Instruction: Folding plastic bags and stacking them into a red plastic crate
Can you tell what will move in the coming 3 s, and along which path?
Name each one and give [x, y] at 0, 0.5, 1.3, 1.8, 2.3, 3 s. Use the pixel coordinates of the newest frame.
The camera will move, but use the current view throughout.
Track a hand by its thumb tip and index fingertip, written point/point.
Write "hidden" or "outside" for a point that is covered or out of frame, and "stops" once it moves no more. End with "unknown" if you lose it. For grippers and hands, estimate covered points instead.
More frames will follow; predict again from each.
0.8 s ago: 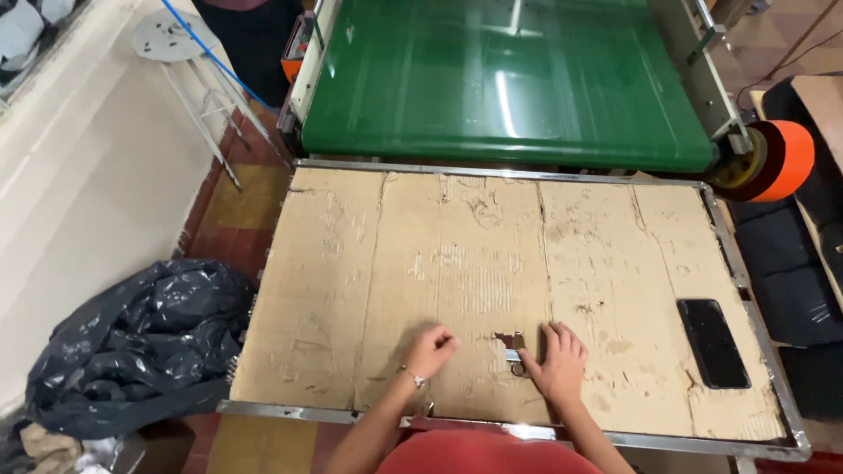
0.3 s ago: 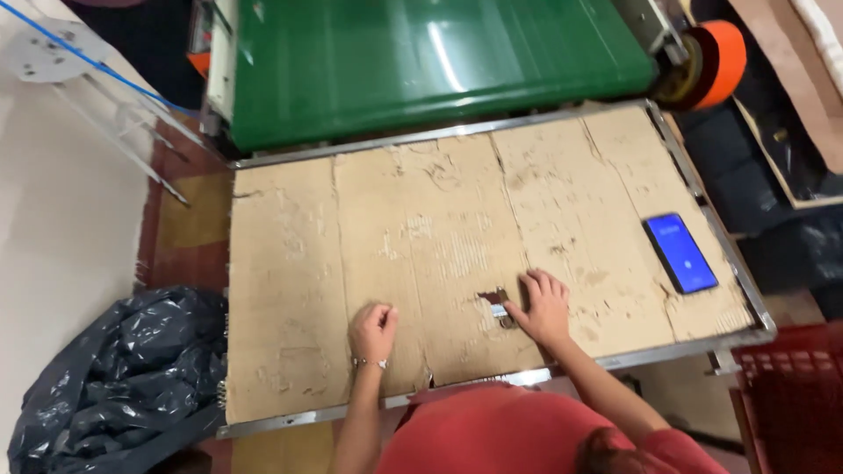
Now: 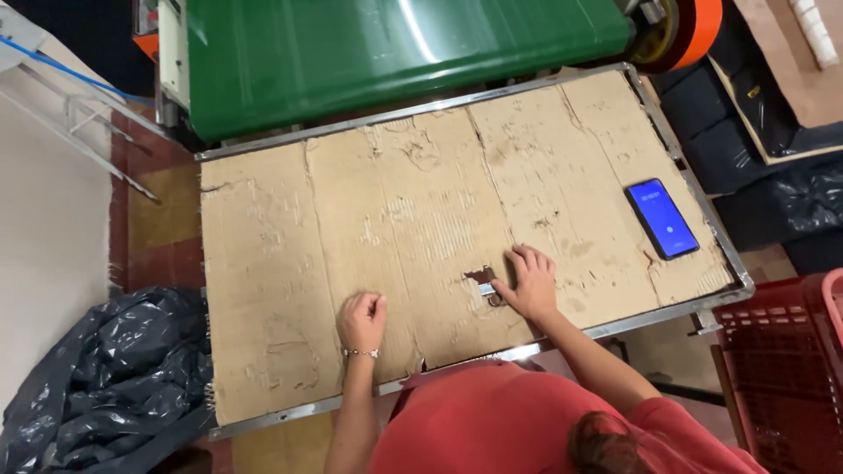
left hand: [382, 296]/[379, 304] [378, 299]/[377, 301] [386, 294]/[381, 301] [386, 294]/[382, 302] [384, 297]/[379, 302] [420, 289]/[436, 247]
right hand: [491, 282]/[506, 253] [602, 260]/[609, 256] [656, 240]/[672, 226] [560, 268]/[562, 249] [547, 279]/[554, 255] [510, 272]/[488, 244]

